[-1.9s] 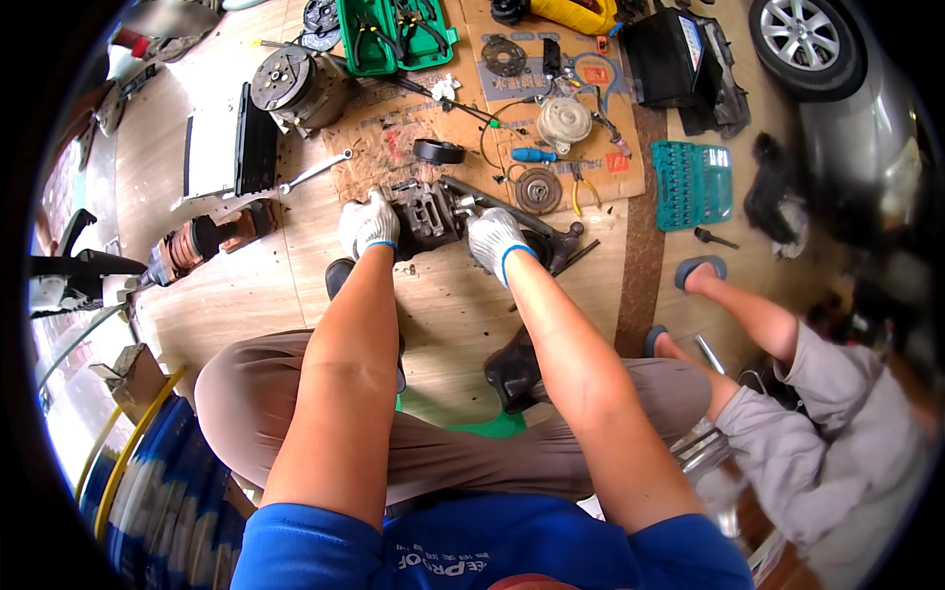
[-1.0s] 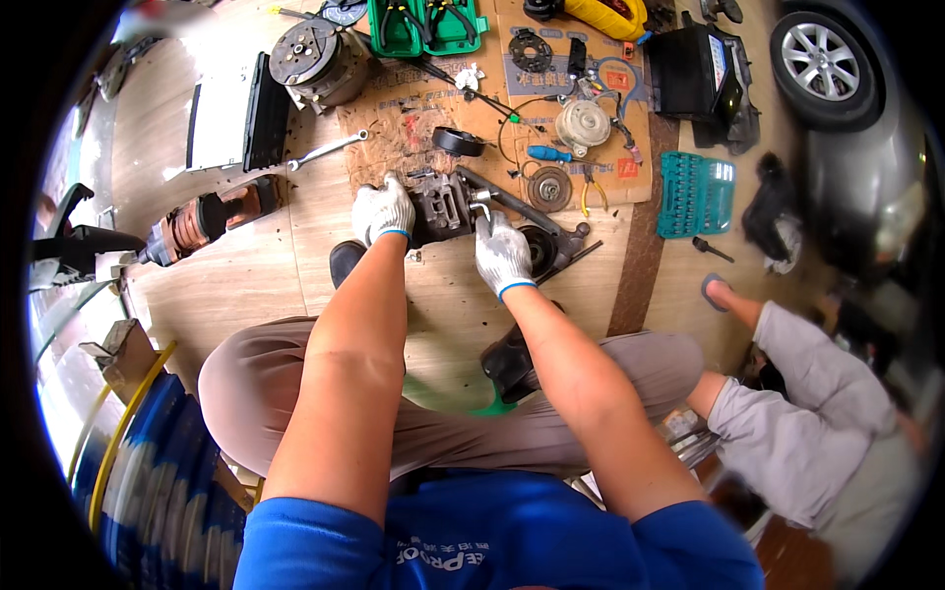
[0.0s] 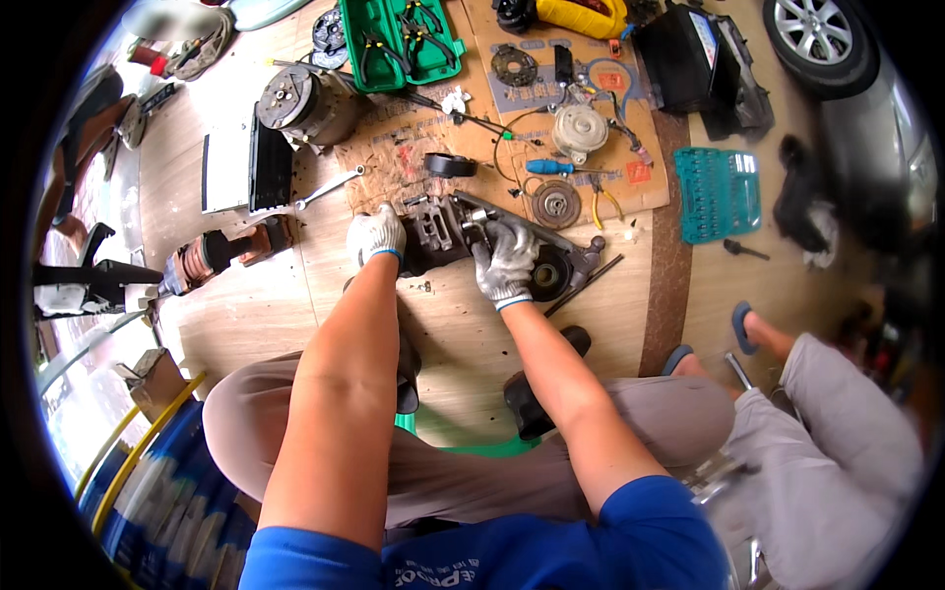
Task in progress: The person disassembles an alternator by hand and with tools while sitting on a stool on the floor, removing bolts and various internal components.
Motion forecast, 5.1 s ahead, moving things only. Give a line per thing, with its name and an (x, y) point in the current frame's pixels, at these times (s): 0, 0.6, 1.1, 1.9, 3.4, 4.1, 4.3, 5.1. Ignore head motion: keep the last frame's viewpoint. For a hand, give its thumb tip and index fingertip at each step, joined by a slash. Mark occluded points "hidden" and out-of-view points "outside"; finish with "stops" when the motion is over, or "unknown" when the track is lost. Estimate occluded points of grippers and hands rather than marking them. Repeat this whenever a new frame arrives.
L-shaped silver socket wrench: (484, 229) (481, 226) (499, 222) (493, 225) (489, 246) (507, 237) (507, 219) (488, 218)
right hand: (475, 244)/(499, 222) (477, 238)/(493, 211) (507, 229)/(507, 222) (486, 247)/(484, 259) (490, 268)/(498, 266) (503, 243)/(512, 242) (505, 239)/(511, 239) (495, 251)/(499, 249)

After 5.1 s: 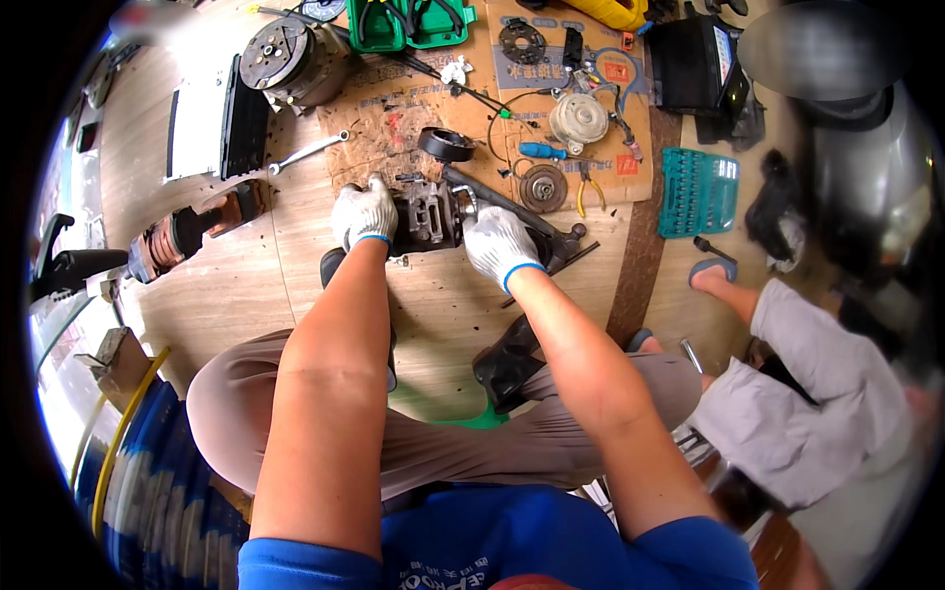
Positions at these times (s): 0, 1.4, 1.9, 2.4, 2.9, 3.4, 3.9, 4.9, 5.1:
gray metal alternator housing with shaft: (425, 215) (406, 207) (420, 211) (421, 204) (413, 207) (399, 203) (380, 198) (392, 206) (389, 206)
L-shaped silver socket wrench: (471, 198) (470, 249) (455, 240) (462, 244) (470, 235) (464, 241) (456, 242) (441, 239) (447, 242)
left hand: (376, 175)/(359, 196) (362, 173)/(341, 189) (367, 175)/(348, 191) (370, 171)/(357, 185) (367, 172)/(355, 188) (363, 173)/(347, 173) (338, 159)/(344, 179) (359, 165)/(343, 195) (351, 166)/(333, 195)
right hand: (477, 233)/(480, 230) (473, 261)/(472, 267) (442, 255)/(443, 256) (462, 243)/(464, 243) (465, 242)/(466, 244) (452, 238)/(451, 243) (447, 249)/(441, 253) (438, 261)/(436, 259) (445, 258)/(440, 262)

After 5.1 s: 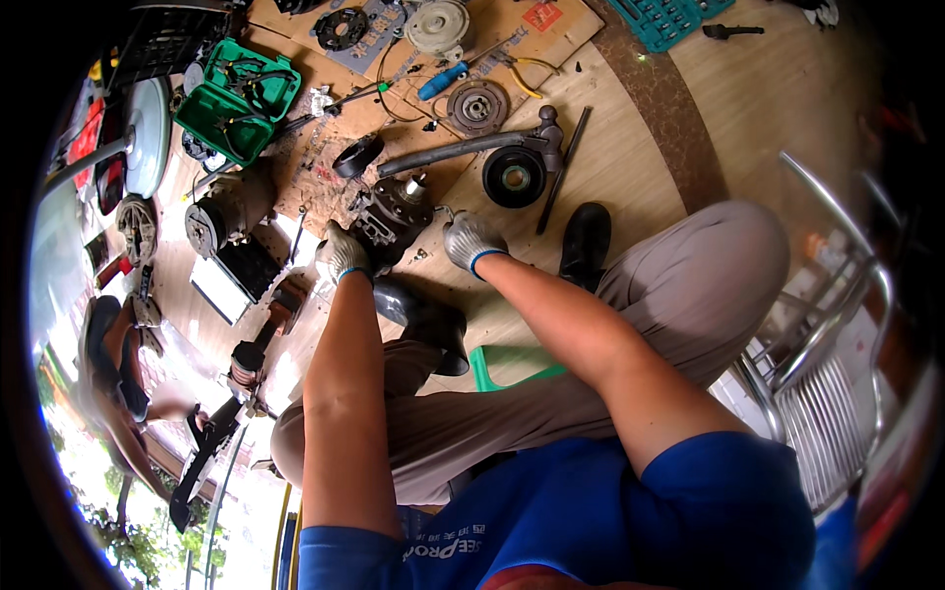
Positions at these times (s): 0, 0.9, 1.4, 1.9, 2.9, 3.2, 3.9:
gray metal alternator housing with shaft: (388, 218) (386, 219) (385, 219) (383, 216) (384, 222) (380, 225) (362, 253)
L-shaped silver socket wrench: (447, 212) (449, 207) (450, 204) (442, 208) (427, 181) (430, 184) (418, 202)
left hand: (330, 221)/(343, 244) (334, 218)/(343, 244) (341, 217)/(344, 243) (338, 211)/(343, 229) (333, 222)/(347, 238) (334, 220)/(347, 238) (331, 216)/(331, 228)
right hand: (452, 228)/(457, 231) (448, 218)/(452, 218) (453, 214)/(460, 216) (460, 209)/(466, 205) (439, 189)/(430, 190) (438, 192)/(425, 185) (431, 195)/(418, 189)

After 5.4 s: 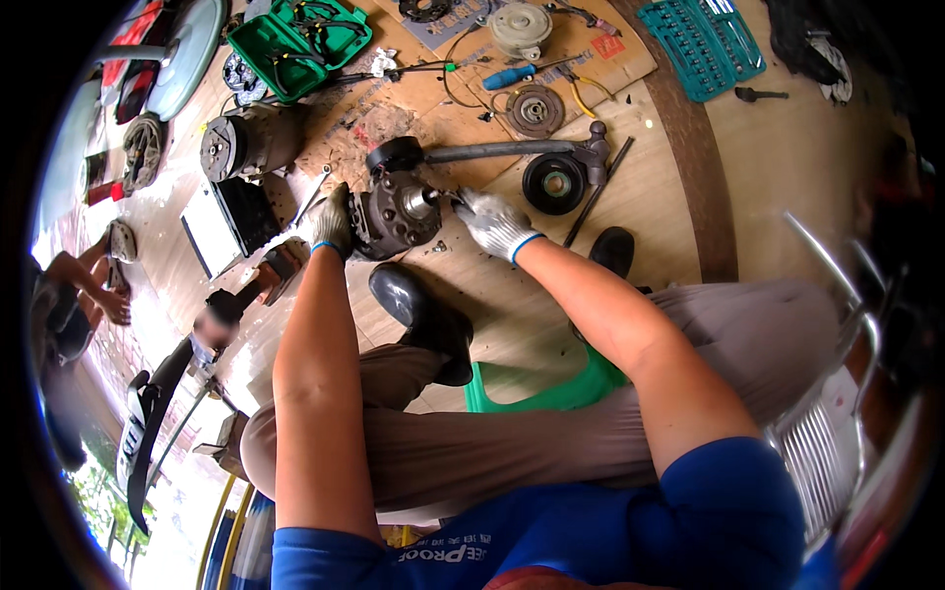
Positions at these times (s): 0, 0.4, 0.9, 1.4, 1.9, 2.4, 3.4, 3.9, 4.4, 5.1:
gray metal alternator housing with shaft: (396, 214) (410, 216) (431, 159) (390, 189) (384, 200) stops
L-shaped silver socket wrench: (455, 199) (459, 173) (487, 111) (428, 145) (519, 135) (445, 143) hidden hidden (462, 122) (462, 122)
left hand: (345, 182)/(359, 190) (351, 189)/(355, 202) (377, 136)/(387, 150) (326, 152)/(339, 155) (227, 128)/(234, 110) (132, 172)/(154, 136) outside (366, 114)/(338, 104) (393, 109)/(362, 104) (395, 116)/(373, 101)
right hand: (459, 210)/(466, 205) (444, 195)/(438, 193) (470, 127)/(471, 128) (404, 162)/(419, 156) (487, 140)/(492, 146) (458, 141)/(459, 142) (694, 161)/(679, 112) (602, 170)/(605, 121) (574, 146)/(589, 104) (566, 183)/(574, 138)

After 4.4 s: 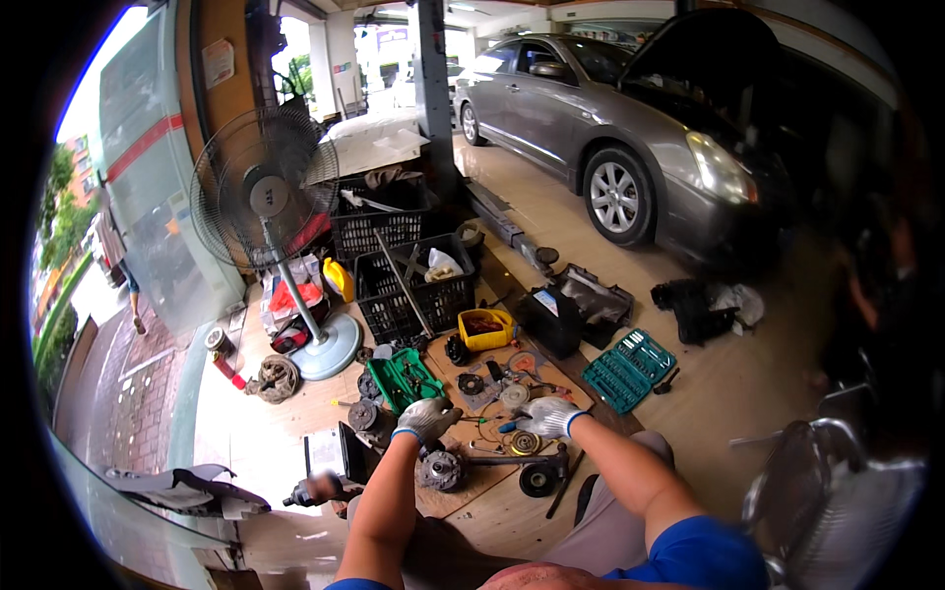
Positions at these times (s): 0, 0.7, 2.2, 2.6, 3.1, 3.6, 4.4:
left hand: (459, 412)/(446, 413) (459, 414)/(450, 413) (494, 397)/(502, 392) (484, 378)/(507, 383) (474, 368)/(499, 369) (480, 375)/(505, 373) (475, 377)/(482, 367)
right hand: (515, 427)/(524, 417) (503, 425)/(510, 419) (503, 410)/(515, 411) (502, 415)/(511, 417) (497, 412)/(498, 407) (511, 419)/(502, 420) (523, 368)/(501, 377)

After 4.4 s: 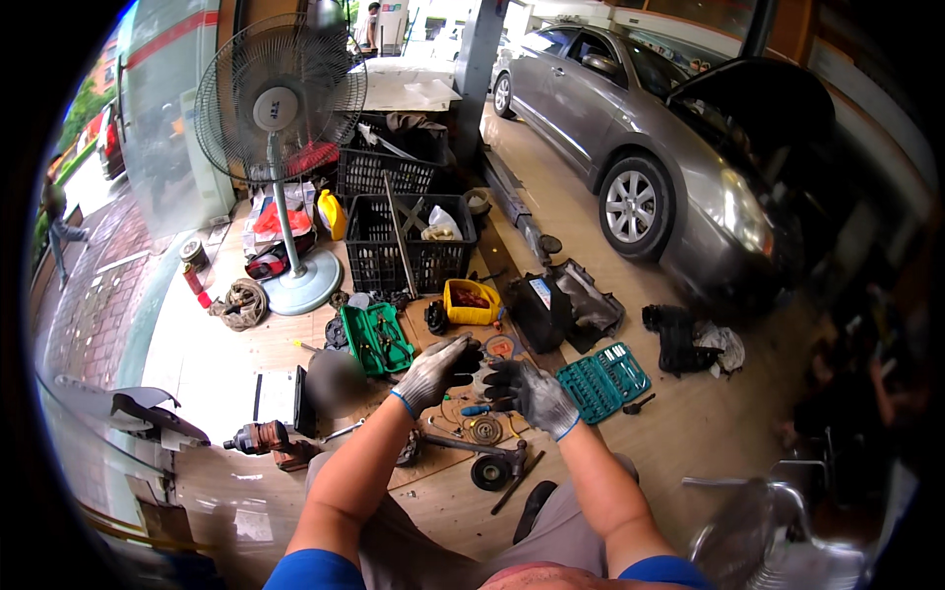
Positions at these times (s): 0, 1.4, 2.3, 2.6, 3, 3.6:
left hand: (463, 356)/(473, 346) (507, 381)/(515, 377) (486, 378)/(472, 374) (482, 387)/(465, 382) (476, 390)/(460, 384) (437, 409)/(433, 393)
right hand: (520, 361)/(493, 364) (524, 355)/(501, 360) (512, 373)/(509, 375) (504, 380)/(506, 379) (496, 391)/(499, 386) (498, 463)/(496, 455)

